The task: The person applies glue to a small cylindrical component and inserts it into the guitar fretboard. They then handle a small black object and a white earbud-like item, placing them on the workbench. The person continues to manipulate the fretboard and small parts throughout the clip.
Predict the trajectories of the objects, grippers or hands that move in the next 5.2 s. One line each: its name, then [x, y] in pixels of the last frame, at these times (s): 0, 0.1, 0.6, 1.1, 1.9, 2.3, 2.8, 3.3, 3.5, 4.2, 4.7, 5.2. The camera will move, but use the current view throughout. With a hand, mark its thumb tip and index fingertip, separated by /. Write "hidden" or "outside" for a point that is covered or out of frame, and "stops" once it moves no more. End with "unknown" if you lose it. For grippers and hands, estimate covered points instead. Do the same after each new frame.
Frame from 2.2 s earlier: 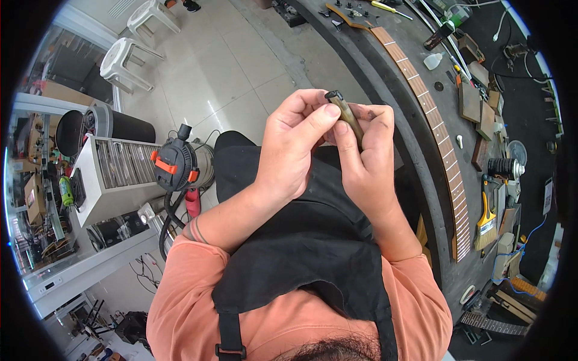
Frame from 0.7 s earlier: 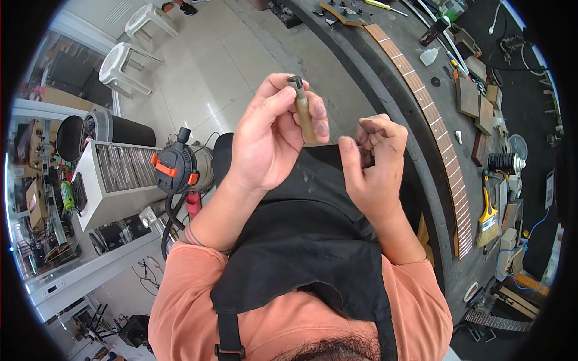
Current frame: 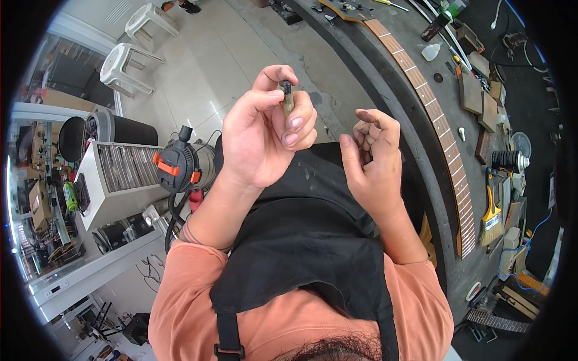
translucent yellowish lighter with black top: [288, 106] [288, 107] [285, 106] [291, 107] [291, 112] [293, 113] [288, 117] [267, 116] [266, 115] [296, 117] [300, 121] [306, 123]
small white glue bottle: [431, 51] [431, 51] [431, 51] [431, 51] [431, 51] [431, 51] [431, 51] [431, 51] [432, 52] [369, 126] [361, 133] [363, 136]
left hand: [275, 90]/[296, 75] [275, 90]/[296, 77] [276, 93]/[294, 81] [281, 96]/[300, 82] [284, 100]/[294, 88] [287, 102]/[297, 90] [285, 103]/[295, 91] [262, 100]/[270, 89] [262, 99]/[273, 86] [295, 104]/[302, 93] [298, 103]/[306, 96] [304, 104]/[312, 98]

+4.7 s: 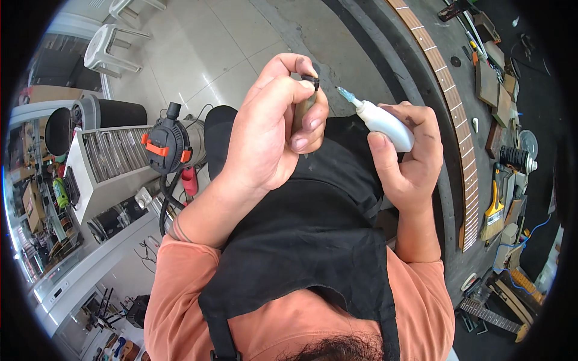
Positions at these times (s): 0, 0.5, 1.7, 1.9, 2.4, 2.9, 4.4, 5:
translucent yellowish lighter with black top: [304, 102] [312, 103] [313, 106] [313, 106] [313, 104] [314, 104] [251, 75] [380, 64]
small white glue bottle: [384, 125] [385, 127] [383, 127] [383, 127] [399, 126] [429, 117] [556, 146] [523, 137]
left hand: [301, 79]/[312, 70] [309, 80]/[320, 72] [312, 81]/[322, 74] [313, 82]/[322, 75] [312, 82]/[324, 74] [314, 84]/[324, 75] [252, 62]/[260, 51] [383, 49]/[386, 43]
right hand: [368, 133]/[388, 108] [369, 134]/[389, 112] [369, 132]/[389, 115] [369, 132]/[389, 115] [386, 134]/[401, 111] [426, 123]/[426, 97] [551, 142]/[553, 143] [522, 137]/[526, 137]

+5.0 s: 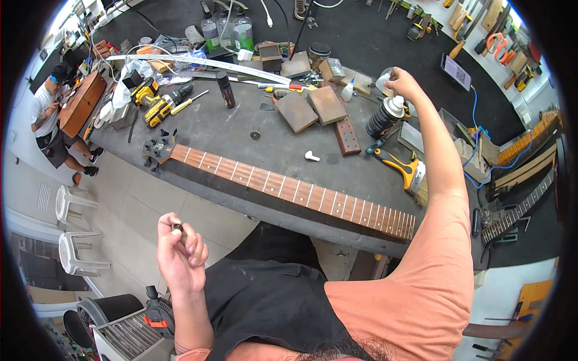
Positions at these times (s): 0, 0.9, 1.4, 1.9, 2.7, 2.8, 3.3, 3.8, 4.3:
translucent yellowish lighter with black top: [181, 236] [182, 205] [192, 222] [176, 243] [222, 212] [219, 214] [207, 232] [201, 240] [196, 242]
left hand: [175, 228]/[175, 220] [177, 197]/[180, 187] [184, 214]/[189, 204] [169, 235]/[173, 226] [217, 205]/[224, 199] [214, 207]/[221, 201] [201, 224]/[207, 217] [195, 233]/[199, 225] [193, 236]/[196, 227]
right hand: [387, 83]/[391, 77] [414, 82]/[418, 67] [319, 212]/[327, 216] [254, 211]/[262, 211] [252, 209]/[252, 203] [252, 208]/[252, 202] [251, 206]/[252, 201] [248, 211]/[261, 213] [244, 216]/[258, 217]

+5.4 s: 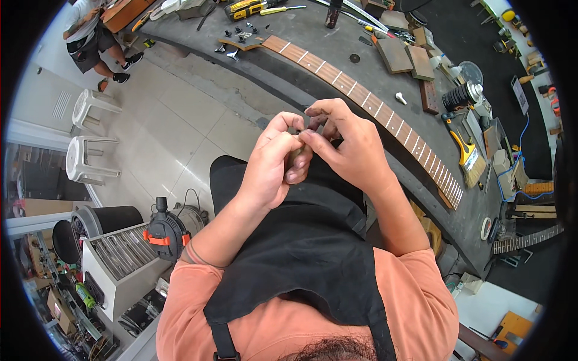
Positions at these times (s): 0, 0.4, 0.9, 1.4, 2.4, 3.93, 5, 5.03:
translucent yellowish lighter with black top: [294, 146] [296, 149] [301, 148] [291, 140] [289, 135] [288, 133] [283, 132] [280, 125]
left hand: [296, 137]/[303, 128] [297, 138]/[304, 130] [300, 137]/[308, 131] [288, 129]/[297, 124] [282, 126]/[298, 119] [282, 128]/[295, 122] [284, 146]/[289, 104] [282, 139]/[287, 102]
right hand: [306, 135]/[316, 114] [324, 137]/[327, 118] [318, 138]/[327, 119] [349, 130]/[351, 133] [340, 126]/[343, 129] [340, 125]/[343, 127] [325, 132]/[322, 120] [331, 128]/[328, 118]

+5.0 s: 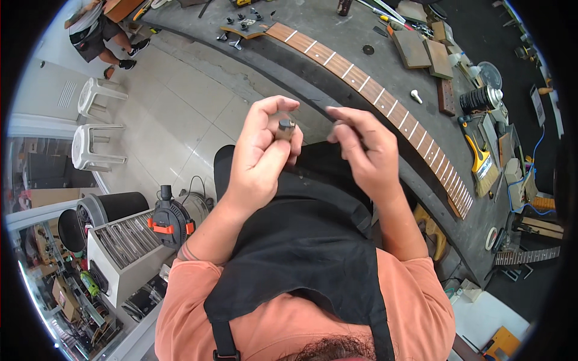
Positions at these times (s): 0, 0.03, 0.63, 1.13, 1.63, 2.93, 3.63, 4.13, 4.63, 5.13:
translucent yellowish lighter with black top: [284, 133] [281, 125] [243, 113] [245, 112] [241, 110] [302, 128] [290, 127] [279, 126] [290, 110] [301, 113]
left hand: [285, 148]/[292, 101] [283, 140]/[290, 99] [227, 96]/[252, 119] [231, 96]/[253, 118] [229, 95]/[249, 119] [290, 108]/[306, 129] [125, 173]/[136, 183] [261, 111]/[293, 114] [297, 117]/[308, 114] [294, 94]/[310, 115]
right hand: [331, 132]/[328, 119] [339, 128]/[336, 117] [347, 120]/[348, 119] unknown

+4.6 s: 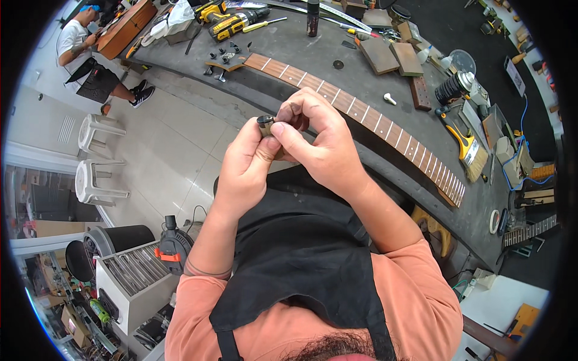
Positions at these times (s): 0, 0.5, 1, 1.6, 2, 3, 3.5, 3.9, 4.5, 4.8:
translucent yellowish lighter with black top: [267, 128] [279, 131] [278, 136] [277, 141] [279, 136] [276, 118] [282, 85] [253, 11] hidden hidden
left hand: [274, 133]/[285, 130] [271, 115]/[288, 132] [267, 119]/[284, 136] [266, 121]/[282, 146] [264, 116]/[287, 137] [275, 126]/[276, 106] [268, 93]/[279, 73] [229, 21]/[242, 8] unknown
right hand: [279, 129]/[284, 121] [308, 72]/[278, 91] [320, 59]/[256, 97] [330, 66]/[260, 88] [333, 67]/[270, 82] [293, 147]/[297, 124] [286, 123]/[294, 96] [275, 58]/[278, 22] outside unknown

